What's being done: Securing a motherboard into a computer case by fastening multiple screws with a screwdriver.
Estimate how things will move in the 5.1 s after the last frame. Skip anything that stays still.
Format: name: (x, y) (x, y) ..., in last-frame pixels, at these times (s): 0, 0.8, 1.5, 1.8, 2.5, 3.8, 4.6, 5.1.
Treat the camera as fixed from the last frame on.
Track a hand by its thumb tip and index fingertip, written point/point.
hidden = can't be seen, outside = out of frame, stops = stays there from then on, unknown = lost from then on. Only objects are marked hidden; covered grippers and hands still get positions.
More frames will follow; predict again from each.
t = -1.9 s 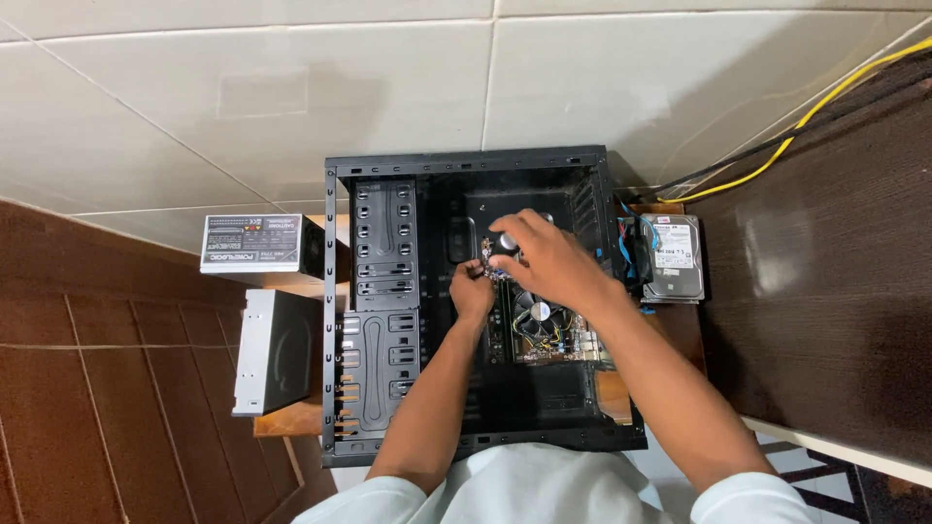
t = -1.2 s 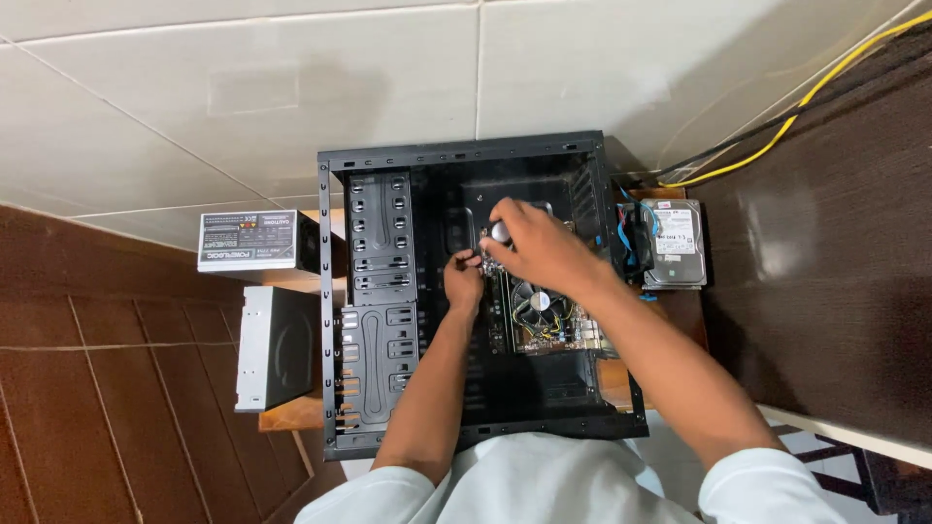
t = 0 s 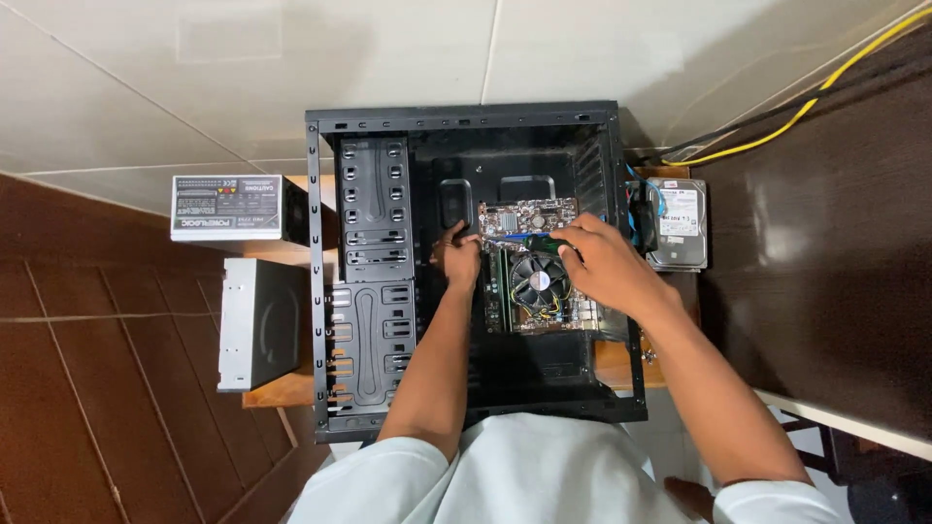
screwdriver with green and black handle: (533, 243) (530, 241) (509, 224) (495, 224) (485, 213) (481, 210) (699, 288) (684, 327)
right hand: (565, 246)/(553, 234) (563, 247)/(555, 234) (542, 247)/(518, 226) (517, 235)/(509, 215) (507, 217)/(485, 201) (472, 209)/(481, 193) (668, 338)/(673, 308) (673, 363)/(682, 355)

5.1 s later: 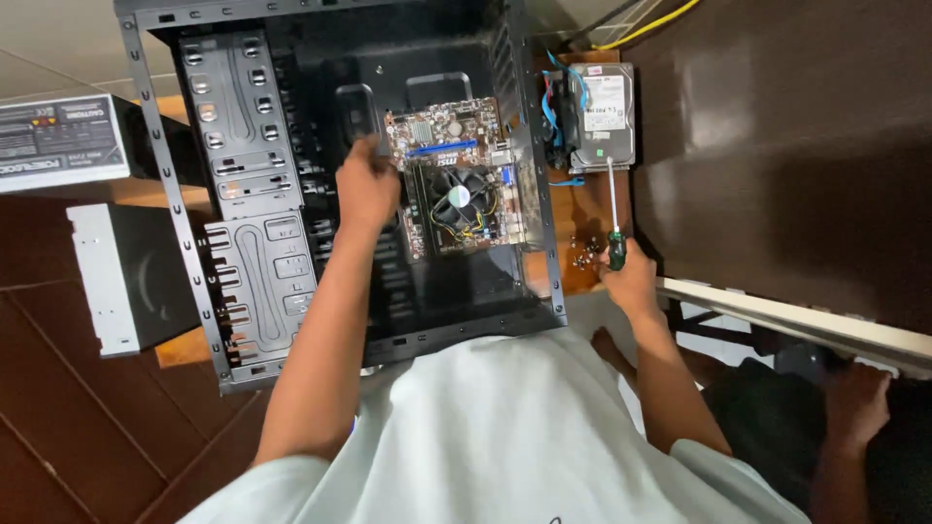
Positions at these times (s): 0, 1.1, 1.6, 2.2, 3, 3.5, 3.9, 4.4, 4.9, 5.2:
screwdriver with green and black handle: (615, 230) (571, 239) (629, 228) (516, 260) (504, 281) (490, 312) (492, 313) (495, 314) (509, 319) (502, 284)
small metal screw: hidden hidden hidden (467, 310) (387, 267) (383, 268) (386, 280) (387, 277) (398, 290) (401, 245)
left hand: (387, 169)/(381, 139) (400, 249)/(393, 224) (406, 250)/(408, 230) (456, 323)/(465, 310) (378, 271)/(387, 261) (376, 278)/(381, 259) (382, 285)/(390, 271) (381, 285)/(391, 270) (392, 291)/(404, 282) (389, 253)/(409, 245)
right hand: (605, 267)/(613, 259) (577, 263)/(586, 264) (600, 249)/(619, 248) (471, 306)/(486, 298) (517, 321)/(511, 304) (507, 346)/(497, 307) (510, 344)/(505, 301) (515, 347)/(512, 303) (528, 352)/(520, 313) (531, 317)/(526, 292)

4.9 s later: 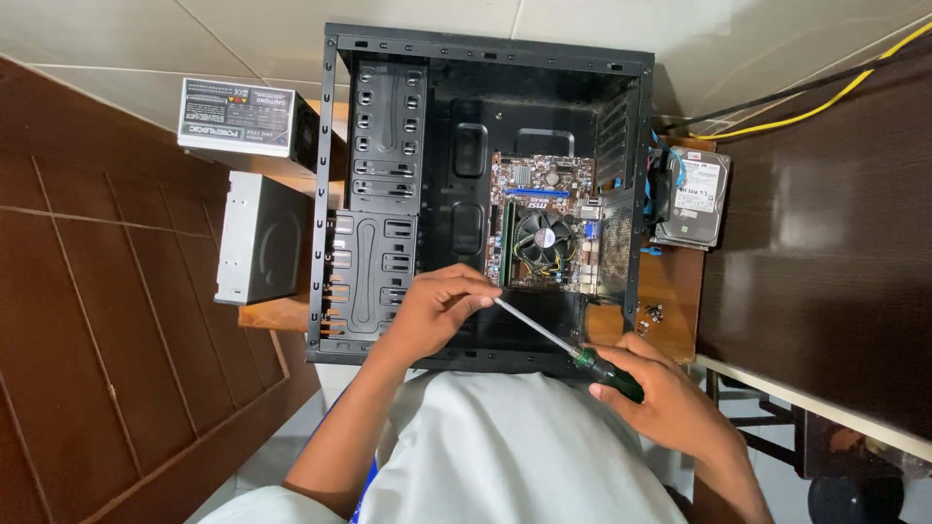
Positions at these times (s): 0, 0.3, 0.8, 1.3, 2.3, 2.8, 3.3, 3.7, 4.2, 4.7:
screwdriver with green and black handle: (578, 354) (583, 318) (549, 180) (535, 178) (567, 176) (617, 208) (615, 229) (586, 204) (538, 169) (524, 155)
small metal screw: (494, 298) (502, 261) (497, 161) hidden hidden (536, 143) (536, 161) (516, 166) hidden hidden
left hand: (488, 298)/(501, 292) (488, 265)/(510, 262) (494, 167)/(501, 157) (499, 174)/(499, 167) (490, 156)/(485, 154) (528, 141)/(533, 132) (533, 158)/(535, 149) (516, 166)/(519, 161) (491, 158)/(487, 163) (495, 168)/(488, 166)
right hand: (593, 388)/(588, 351) (607, 354)/(602, 331) (569, 212)/(564, 188) (547, 197)/(542, 182) (587, 204)/(589, 179) (642, 248)/(650, 221) (644, 275)/(653, 249) (619, 233)/(610, 215) (549, 189)/(546, 176) (538, 175)/(535, 170)

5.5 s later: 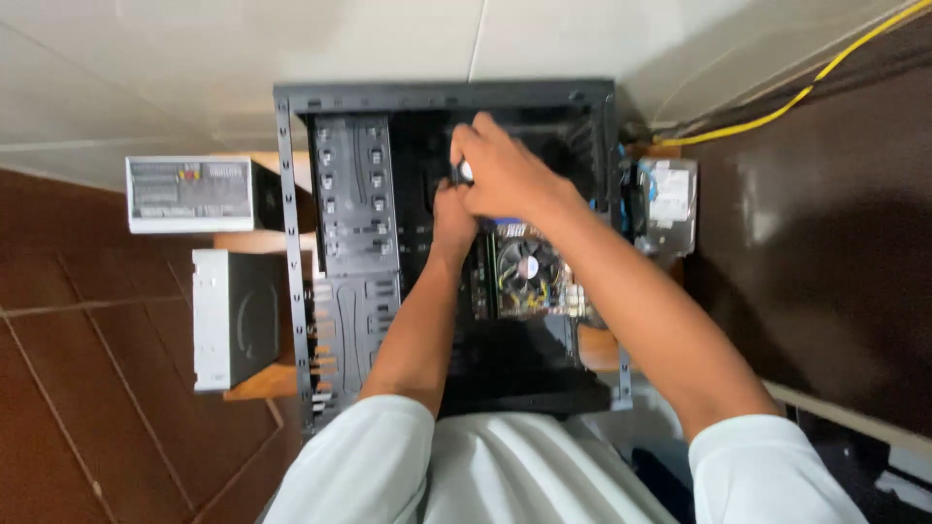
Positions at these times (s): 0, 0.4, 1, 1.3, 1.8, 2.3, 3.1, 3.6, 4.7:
screwdriver with green and black handle: (465, 173) (481, 163) (504, 157) (495, 162) (485, 157) (483, 174) (480, 177) (489, 161) (485, 162)
right hand: (462, 194)/(459, 165) (476, 182)/(471, 150) (512, 162)/(489, 135) (489, 171)/(491, 138) (491, 156)/(469, 139) (471, 176)/(483, 152) (476, 188)/(473, 156) (479, 171)/(486, 142) (491, 172)/(479, 145)

